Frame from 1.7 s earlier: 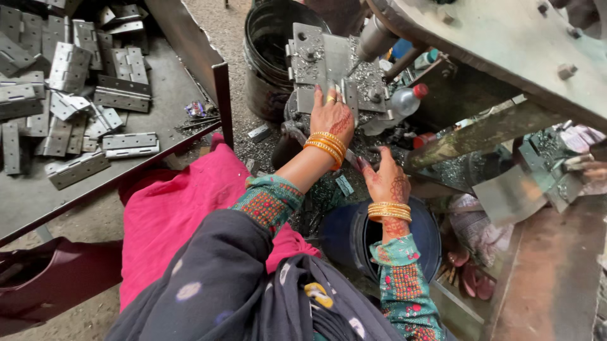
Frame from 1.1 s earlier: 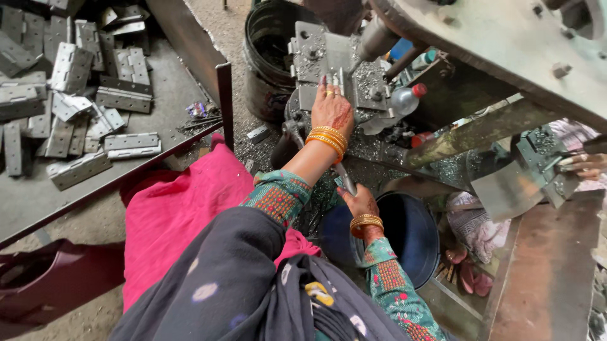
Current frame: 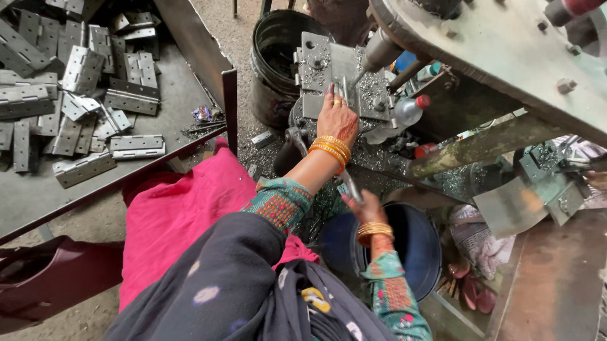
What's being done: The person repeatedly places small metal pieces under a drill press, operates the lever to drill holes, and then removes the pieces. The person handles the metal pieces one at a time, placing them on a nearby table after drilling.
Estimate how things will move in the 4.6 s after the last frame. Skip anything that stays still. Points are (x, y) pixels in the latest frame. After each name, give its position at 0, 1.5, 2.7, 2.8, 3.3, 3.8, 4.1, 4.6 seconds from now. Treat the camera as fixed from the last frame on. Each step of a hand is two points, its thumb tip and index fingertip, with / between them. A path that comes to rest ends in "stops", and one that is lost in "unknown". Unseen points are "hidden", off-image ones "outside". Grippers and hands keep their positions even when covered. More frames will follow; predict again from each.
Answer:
steel hinge: (343, 90) (344, 78) (352, 74) stops
steel hinge: (138, 142) (138, 142) (138, 142) (138, 142) (158, 145) (173, 121) (368, 138) (395, 149)
left hand: (350, 114)/(340, 111) (345, 100)/(338, 91) (276, 123)/(280, 114) (219, 147)/(217, 139) (171, 155)/(154, 148) (174, 132)/(166, 123) (361, 149)/(359, 127) (374, 150)/(379, 142)
right hand: (346, 195)/(356, 193) (340, 195)/(353, 199) (366, 187)/(377, 182) (402, 176)/(411, 171) (395, 172)/(401, 170) (374, 167)/(383, 163) (369, 167)/(384, 147) (391, 165)/(387, 155)

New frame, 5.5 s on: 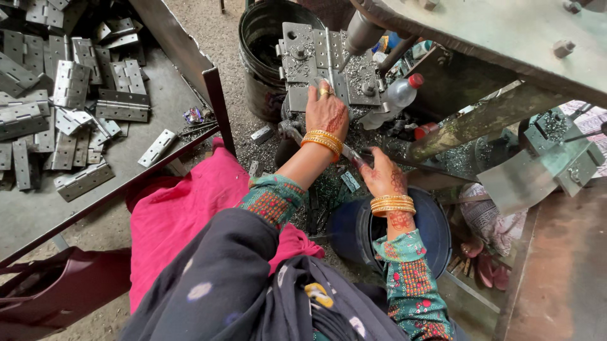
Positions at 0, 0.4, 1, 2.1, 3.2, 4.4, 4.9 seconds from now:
metal drill press lever: (349, 153) (340, 170) (345, 160) (338, 172) (351, 152) (337, 171) (336, 175)
steel hinge: (328, 49) (328, 49) (329, 30) hidden hidden hidden hidden
steel hinge: (332, 83) (330, 86) (332, 65) (331, 51) (335, 88) (325, 62) (320, 55)
left hand: (341, 110)/(332, 112) (339, 107)/(332, 102) (334, 89)/(327, 82) (329, 77)/(328, 68) (341, 114)/(331, 107) (331, 85)/(325, 79) (331, 76)/(324, 74)
right hand: (363, 165)/(368, 151) (342, 190)/(354, 193) (348, 180)/(363, 180) (332, 194)/(347, 199) (363, 152)/(374, 142) (334, 189)/(350, 190) (332, 189)/(347, 190)

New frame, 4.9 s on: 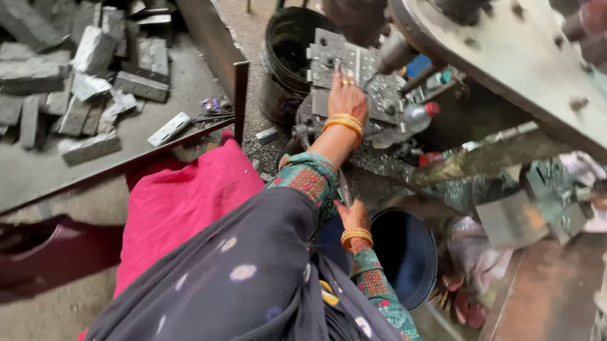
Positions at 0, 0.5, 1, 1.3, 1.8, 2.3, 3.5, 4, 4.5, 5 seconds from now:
metal drill press lever: (343, 185) (372, 166) stops
steel hinge: (357, 66) (369, 71) stops
steel hinge: (169, 130) (175, 125) (177, 115) (183, 105) (318, 172) (324, 172) (376, 167) outside (531, 173) (356, 186)
left hand: (363, 89)/(355, 86) (183, 130)/(169, 125) (171, 121)/(167, 115) (191, 117)/(184, 104) (316, 170)/(316, 156) (320, 174)/(315, 164) (364, 154)/(361, 149) (336, 164)/(340, 161) (337, 166)/(344, 155) (353, 178)/(355, 171)
right hand: (337, 198)/(352, 202) (389, 174)/(403, 168) (373, 171)/(388, 164) (354, 168)/(369, 158) (315, 189)/(322, 162) (324, 190)/(333, 162) (381, 182)/(369, 158) (544, 151)/(565, 120) (497, 169)/(475, 147) (354, 197)/(344, 191)

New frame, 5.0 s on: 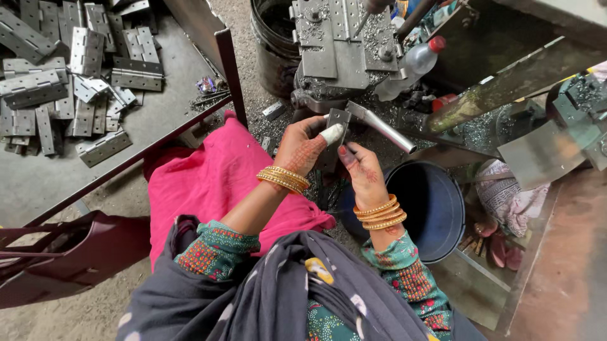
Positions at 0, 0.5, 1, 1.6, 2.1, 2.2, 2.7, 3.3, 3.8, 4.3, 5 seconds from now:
metal drill press lever: (374, 122) (374, 122) (374, 122) (374, 122) (366, 110) (364, 114) (362, 137) (347, 146) (351, 145) (353, 140) (363, 116)
steel hinge: (345, 19) (345, 19) (345, 19) (345, 19) (345, 19) (345, 19) (345, 19) outside hidden hidden hidden
steel hinge: (334, 135) (332, 130) (329, 137) (318, 136) (348, 56) (348, 57) (346, 43) (343, 31) (348, 22) (351, 1) (345, 38)
left hand: (336, 131)/(339, 123) (333, 137)/(329, 121) (333, 140)/(328, 119) (313, 127)/(309, 110) (344, 77)/(339, 66) (348, 84)/(343, 69) (353, 61)/(344, 51) (349, 51)/(344, 37) (344, 49)/(343, 33) (346, 34)/(341, 22) (355, 57)/(352, 55)
right hand: (342, 150)/(333, 146) (336, 159)/(334, 143) (330, 161)/(335, 139) (352, 143)/(360, 123) (373, 125)/(384, 114) (371, 126)/(383, 118) (362, 149)/(375, 150) (349, 153)/(360, 157) (349, 156)/(362, 160) (349, 157)/(363, 161) (374, 104)/(386, 99)

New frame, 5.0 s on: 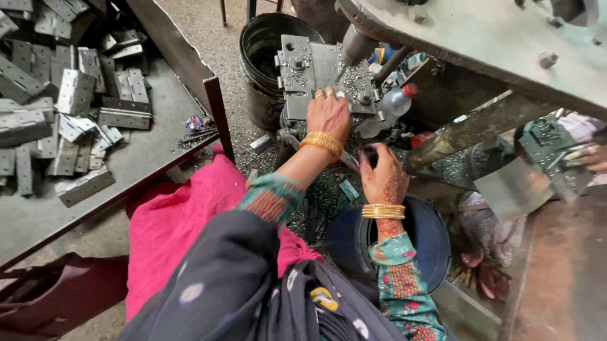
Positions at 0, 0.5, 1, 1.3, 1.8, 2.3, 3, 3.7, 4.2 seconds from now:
metal drill press lever: (349, 159) (351, 162) (347, 170) (338, 181) (336, 181) (342, 178) (367, 157) stops
steel hinge: (330, 91) (331, 93) (330, 90) (330, 84) (324, 76) (334, 61) (329, 67) stops
steel hinge: (125, 106) (125, 106) (125, 106) (125, 106) (125, 106) (125, 106) (123, 112) (155, 149) (233, 158)
steel hinge: (124, 119) (124, 119) (124, 119) (124, 119) (124, 119) (124, 119) (124, 119) (170, 153) (165, 160)
left hand: (340, 107)/(337, 105) (336, 110)/(328, 99) (334, 107)/(326, 97) (331, 109)/(325, 100) (324, 102)/(320, 94) (335, 91)/(330, 84) (147, 133)/(139, 123) (164, 150)/(159, 150) (255, 160)/(247, 154)
right hand: (358, 151)/(368, 146) (359, 175)/(370, 162) (356, 190)/(361, 186) (333, 202)/(344, 200) (333, 198)/(344, 200) (336, 196)/(347, 199) (380, 150)/(384, 154) (365, 146)/(376, 149) (281, 184)/(294, 159)

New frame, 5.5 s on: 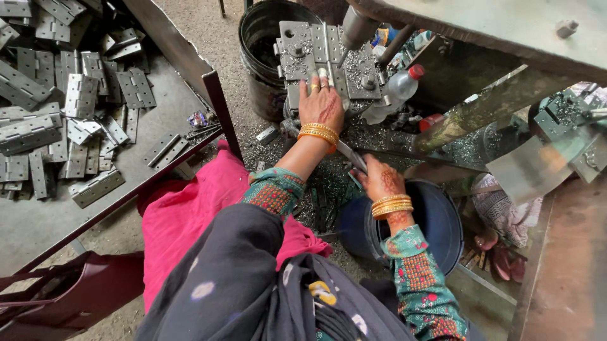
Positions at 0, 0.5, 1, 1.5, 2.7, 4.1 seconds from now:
metal drill press lever: (350, 155) (348, 154) (342, 163) (340, 169) (360, 155) (346, 159)
steel hinge: (325, 44) (325, 44) (319, 19) hidden hidden hidden
steel hinge: (329, 81) (331, 72) (325, 57) (326, 56) (338, 80) (326, 68)
left hand: (333, 93)/(328, 83) (334, 97)/(327, 88) (331, 87)/(326, 79) (330, 70)/(328, 59) (350, 92)/(346, 92) (336, 85)/(325, 75)
right hand: (353, 173)/(365, 167) (350, 173)/(361, 175) (341, 173)/(352, 174) (340, 178)/(349, 183) (383, 129)/(395, 118) (344, 167)/(358, 173)

